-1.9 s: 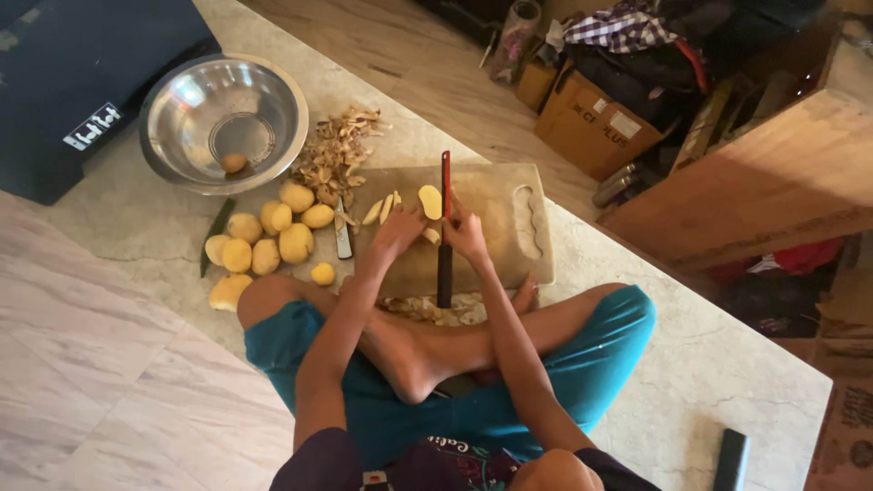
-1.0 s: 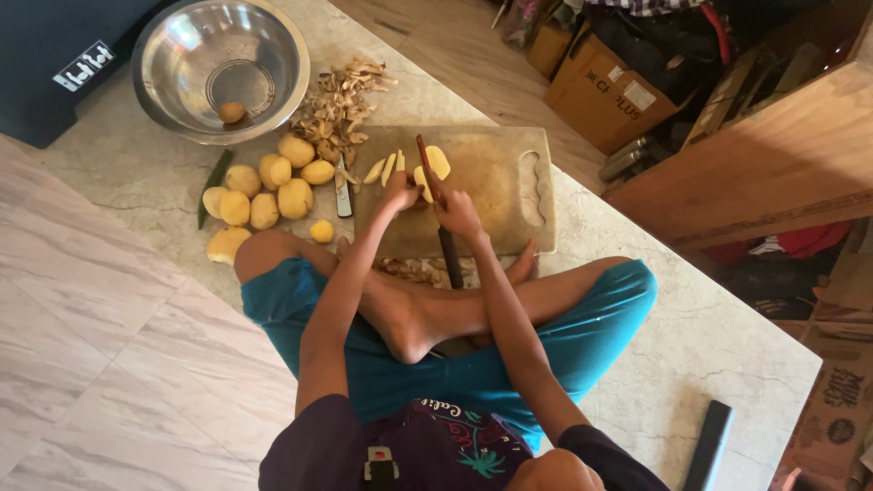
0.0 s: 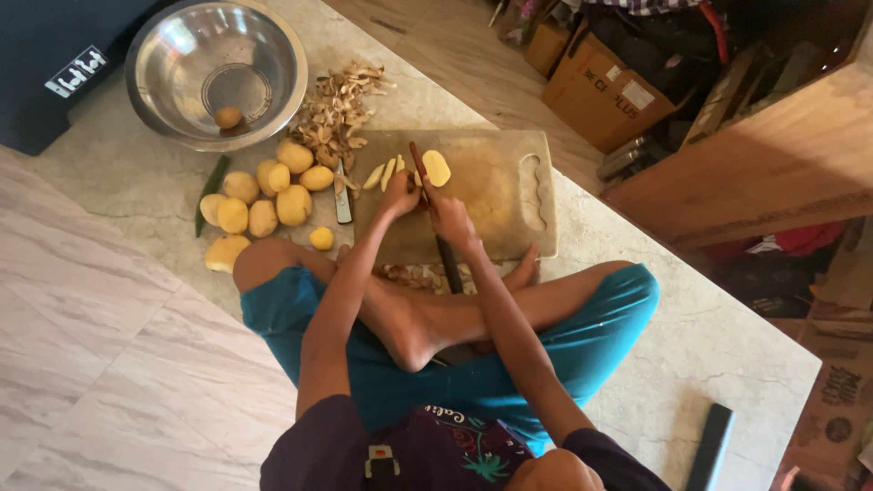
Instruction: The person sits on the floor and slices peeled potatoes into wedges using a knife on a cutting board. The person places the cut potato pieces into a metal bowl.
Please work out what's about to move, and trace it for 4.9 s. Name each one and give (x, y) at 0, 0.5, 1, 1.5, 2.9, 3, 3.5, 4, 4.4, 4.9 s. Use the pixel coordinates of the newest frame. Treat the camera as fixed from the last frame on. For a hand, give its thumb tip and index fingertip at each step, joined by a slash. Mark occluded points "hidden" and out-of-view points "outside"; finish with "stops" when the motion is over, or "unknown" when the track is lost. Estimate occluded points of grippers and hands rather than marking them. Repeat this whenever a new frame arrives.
red-bladed knife with black handle: (435, 215) (449, 203) (448, 203) (452, 204) (451, 205) (445, 208) (445, 211) (448, 208) (449, 220) (449, 220)
steel bowl: (217, 74) (217, 74) (217, 74) (217, 74) (217, 74) (217, 74) (217, 74) (224, 75) (252, 57) (247, 49)
small brown potato: (228, 117) (228, 117) (228, 117) (228, 117) (228, 117) (228, 117) (228, 117) (228, 117) (251, 96) (370, 83)
left hand: (432, 176)/(425, 170) (431, 181)/(417, 171) (428, 182)/(419, 169) (435, 180)/(425, 158) (396, 168)/(399, 153) (397, 168)/(399, 153) (410, 162)/(395, 148) (239, 103)/(217, 114) (277, 115)/(285, 124) (272, 127)/(270, 135)
right hand: (426, 201)/(418, 155) (447, 195)/(447, 155) (446, 197)/(447, 153) (447, 195)/(450, 150) (446, 191)/(443, 148) (441, 197)/(437, 153) (439, 199)/(440, 175) (455, 190)/(458, 181) (368, 150)/(366, 122) (378, 80)/(394, 60)

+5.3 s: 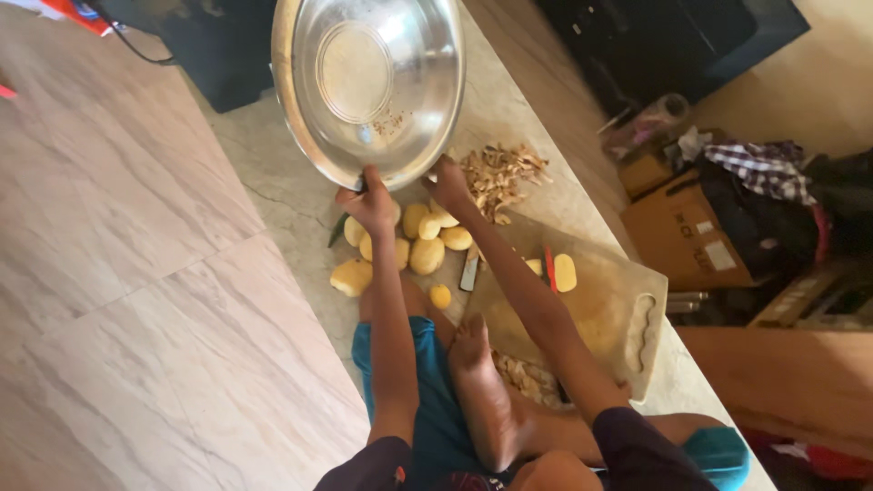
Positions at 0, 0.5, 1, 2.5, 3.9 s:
steel bowl: (368, 75) (517, 119) (781, 330) (806, 328) (824, 336)
small brown potato: (523, 190) (486, 196) (447, 203) stops
left hand: (367, 160)/(374, 175) (453, 178)/(442, 176) (533, 255)/(526, 250) (502, 265)/(501, 263) (499, 263)/(497, 261)
right hand: (406, 169)/(410, 143) (559, 185)/(556, 170) (729, 358)/(749, 348) (753, 365)/(819, 366) (759, 387)/(820, 401)

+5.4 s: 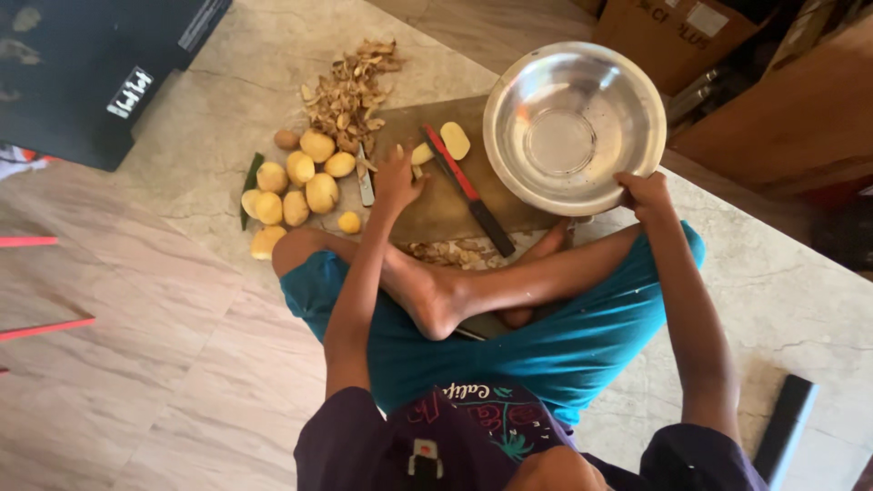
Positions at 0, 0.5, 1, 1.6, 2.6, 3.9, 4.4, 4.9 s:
steel bowl: (574, 130) (573, 126) (571, 125) (570, 124) (573, 126) (565, 135) (563, 146) (570, 143)
peeled potato half: (454, 140) (454, 140) (454, 140) (454, 140) (454, 140) (454, 140) (457, 132) (445, 124)
thick potato wedge: (421, 154) (417, 150) (413, 147) (380, 144) (594, 129) (588, 131) (583, 135) (592, 130)
bunch of thin potato strips: (415, 170) (402, 163) (389, 155) (369, 149) (564, 135) (564, 146) (564, 155) (569, 153)
left hand: (433, 173)/(411, 130) (426, 140)/(425, 129) (400, 144)/(393, 136) (390, 145)/(365, 129) (394, 174)/(399, 163) (434, 166)/(443, 131) (470, 137)/(446, 111) (455, 129)/(444, 107)
right hand: (612, 167)/(617, 168) (610, 161)/(617, 165) (610, 157)/(619, 158) (611, 155)/(620, 151) (619, 164)/(627, 161) (618, 165)/(637, 150) (627, 157)/(634, 137) (630, 155)/(646, 141)

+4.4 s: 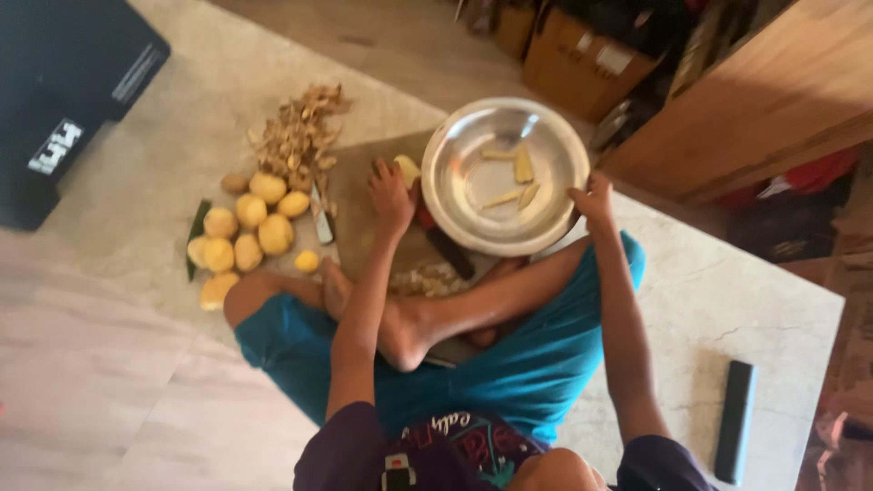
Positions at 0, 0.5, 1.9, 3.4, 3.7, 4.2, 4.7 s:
red-bladed knife with black handle: (434, 232) (434, 232) (434, 232) (471, 193) (453, 194) (448, 194) (463, 192)
steel bowl: (506, 176) (512, 174) (303, 170) stops
peeled potato half: (406, 169) (396, 160) (321, 186) (443, 168) stops
thick potato wedge: (522, 165) (529, 161) (335, 166) stops
bunch of thin potato strips: (507, 184) (511, 183) (309, 155) (321, 186) stops
left hand: (418, 173)/(393, 151) (404, 166)/(391, 146) (339, 195)/(305, 177) (446, 168)/(442, 147) (441, 176)/(446, 153) (438, 176)/(438, 162) (440, 173)/(440, 160)
right hand: (563, 182)/(567, 164) (566, 180)/(578, 167) (373, 190)/(376, 187) (491, 225)/(496, 187) (481, 233)/(482, 197) (475, 233)/(476, 199) (479, 229)/(487, 221)

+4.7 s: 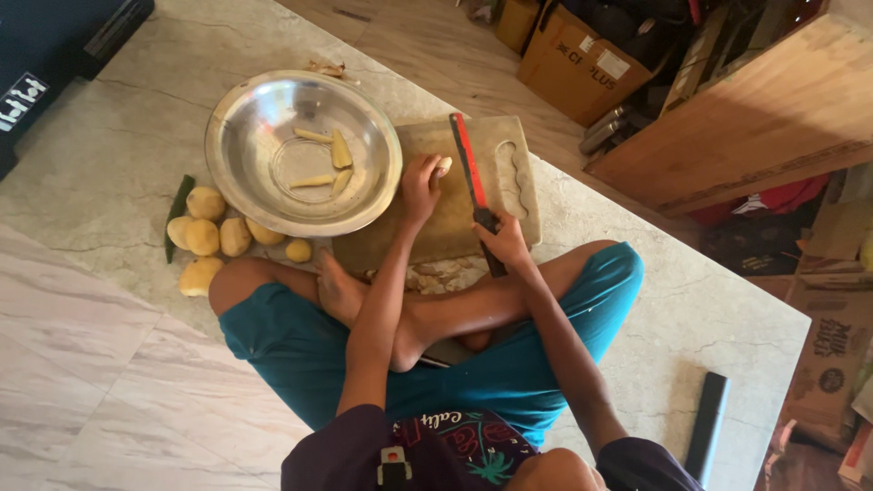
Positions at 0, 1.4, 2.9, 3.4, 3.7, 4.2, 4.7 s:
red-bladed knife with black handle: (477, 192) (460, 206) (462, 211) (476, 217) (471, 210) (461, 176) (462, 198)
right hand: (474, 224)/(482, 217) (464, 234)/(473, 230) (462, 232)/(471, 228) (478, 248)/(487, 237) (476, 241)/(485, 232) (467, 205)/(474, 199) (466, 228)/(475, 220)

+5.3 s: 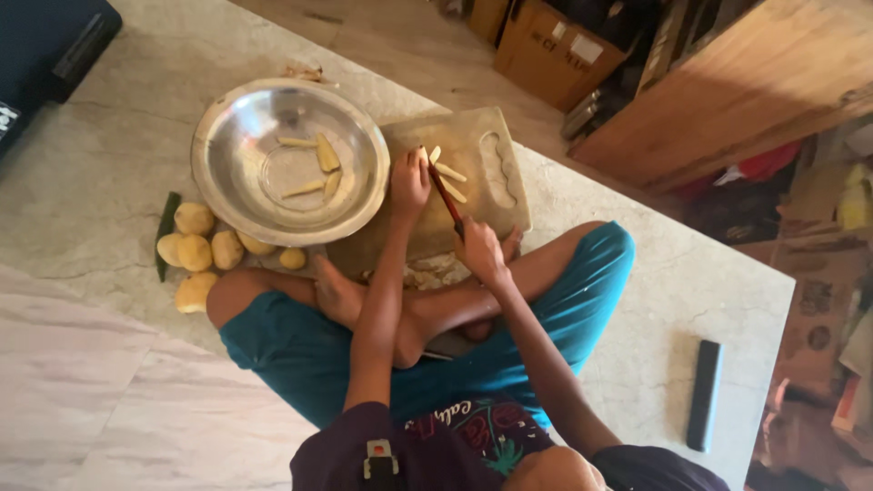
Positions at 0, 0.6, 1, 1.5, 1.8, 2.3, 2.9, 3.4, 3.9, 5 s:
red-bladed knife with black handle: (452, 209) (466, 225) (468, 220) (465, 205) (455, 197) (454, 190) (454, 183) stops
left hand: (425, 158)/(424, 153) (430, 154)/(428, 133) (430, 153)/(431, 133) (432, 151)/(426, 137) (431, 149)/(427, 143) (428, 148)/(426, 144) (433, 153)/(430, 148) stops
right hand: (457, 236)/(464, 228) (472, 249)/(480, 241) (473, 247)/(483, 242) (468, 233)/(478, 229) (461, 226)/(470, 217) (459, 221)/(468, 217) (460, 211)/(468, 207) stops

